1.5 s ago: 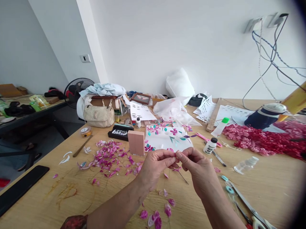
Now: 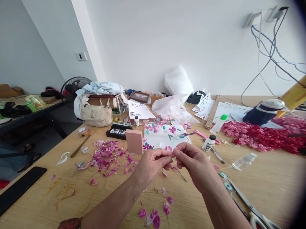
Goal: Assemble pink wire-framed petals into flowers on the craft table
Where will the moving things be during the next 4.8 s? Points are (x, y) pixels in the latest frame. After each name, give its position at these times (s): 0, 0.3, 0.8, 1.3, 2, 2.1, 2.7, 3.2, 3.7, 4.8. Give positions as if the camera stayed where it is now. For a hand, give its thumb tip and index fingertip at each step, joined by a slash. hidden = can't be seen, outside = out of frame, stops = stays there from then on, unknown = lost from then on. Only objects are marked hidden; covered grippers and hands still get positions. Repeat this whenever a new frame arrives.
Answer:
left hand: (174, 156)/(177, 157) (174, 157)/(178, 156) (173, 156)/(173, 157) (176, 158)/(175, 158) (173, 154)/(173, 159) (174, 155)/(174, 160) (174, 158)/(177, 157) (175, 158)/(175, 161) (176, 158)/(175, 162) (176, 157)/(172, 161)
right hand: (173, 149)/(177, 153) (172, 149)/(176, 153) (173, 150)/(173, 154) (173, 150)/(176, 156) (173, 151)/(174, 155) (172, 151)/(175, 156) (176, 152)/(176, 157) (175, 154)/(176, 162) (175, 154)/(178, 162) (174, 158)/(176, 163)

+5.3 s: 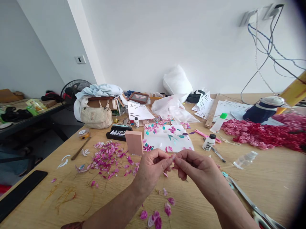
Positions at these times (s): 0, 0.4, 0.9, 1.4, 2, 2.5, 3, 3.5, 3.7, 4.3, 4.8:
small pink wire-framed flower: (174, 157) (173, 158) (174, 158) (173, 158) (173, 160) (174, 159) (174, 163) (176, 164) stops
left hand: (175, 157)/(172, 163) (175, 158)/(172, 164) (175, 159)/(175, 164) (176, 160)/(173, 162) (176, 160)/(173, 164) (177, 161)/(173, 163) (179, 164)/(176, 167) (179, 165)/(177, 166) (179, 165)/(178, 167) (179, 165)/(176, 168) (178, 163)/(177, 165)
right hand: (172, 156)/(176, 167) (173, 158)/(176, 162) (174, 156)/(178, 165) (173, 156)/(176, 164) (172, 158)/(178, 166) (173, 158)/(179, 167) (175, 161)/(178, 167) (176, 161)/(178, 168) (176, 161)/(179, 168) (175, 161)/(179, 167) (178, 158)/(178, 163)

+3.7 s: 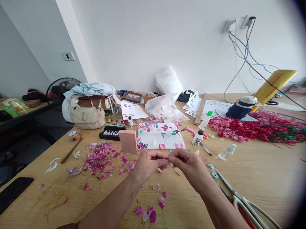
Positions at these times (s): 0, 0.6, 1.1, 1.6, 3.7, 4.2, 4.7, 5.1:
small pink wire-framed flower: (168, 159) (168, 159) (169, 158) (168, 158) (156, 145) stops
white pen-shaped stick: hidden hidden hidden hidden (174, 149) (173, 153) (171, 154) (170, 157)
left hand: (171, 160)/(170, 161) (171, 159)/(169, 163) (170, 157)/(169, 160) (171, 160)/(170, 160) (158, 145)/(157, 146) (159, 145)/(159, 148) stops
right hand: (168, 157)/(171, 163) (167, 156)/(171, 161) (170, 153)/(170, 158) (168, 156)/(172, 163) (172, 153)/(172, 148) (172, 154)/(170, 154) (170, 156)/(168, 155) (168, 158)/(165, 158)

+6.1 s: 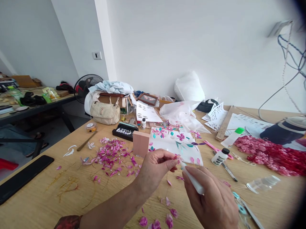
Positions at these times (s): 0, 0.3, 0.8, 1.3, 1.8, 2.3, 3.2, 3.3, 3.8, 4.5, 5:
small pink wire-framed flower: (178, 158) (178, 158) (179, 159) (179, 160) (179, 160) (179, 160) (178, 158) (179, 159) (184, 167) (185, 168) (178, 165)
white pen-shaped stick: (192, 178) (194, 178) (194, 178) (193, 178) (192, 178) (191, 178) (204, 169) (208, 165) (202, 170) (194, 166) (190, 165)
left hand: (182, 158)/(181, 162) (182, 158)/(181, 162) (184, 159)/(181, 163) (187, 164)/(184, 165) (184, 162)/(182, 165) (184, 161)/(181, 164) (181, 159)/(181, 161) (183, 160)/(181, 162) (188, 169)/(186, 171) (187, 170)/(187, 170) (178, 167)/(178, 165)
right hand: (185, 175)/(183, 170) (187, 174)/(185, 170) (189, 176)/(185, 172) (187, 176)/(184, 170) (187, 177)/(183, 170) (189, 176)/(182, 170) (199, 170)/(202, 168) (203, 165)/(203, 161) (187, 165)/(184, 170) (186, 162)/(188, 173) (188, 163)/(185, 171)

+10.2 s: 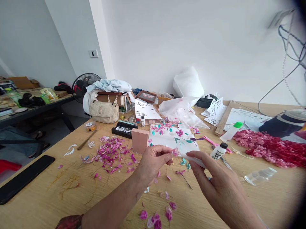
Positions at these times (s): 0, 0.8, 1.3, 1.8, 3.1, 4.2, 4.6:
white pen-shaped stick: (192, 160) (191, 161) (191, 162) (190, 160) (192, 161) (193, 161) (221, 154)
right hand: (192, 162)/(186, 157) (189, 163)/(183, 159) (189, 164)/(184, 159) (190, 163)/(183, 157) (192, 163)/(185, 158) (192, 163)/(186, 157) (225, 157)/(219, 151)

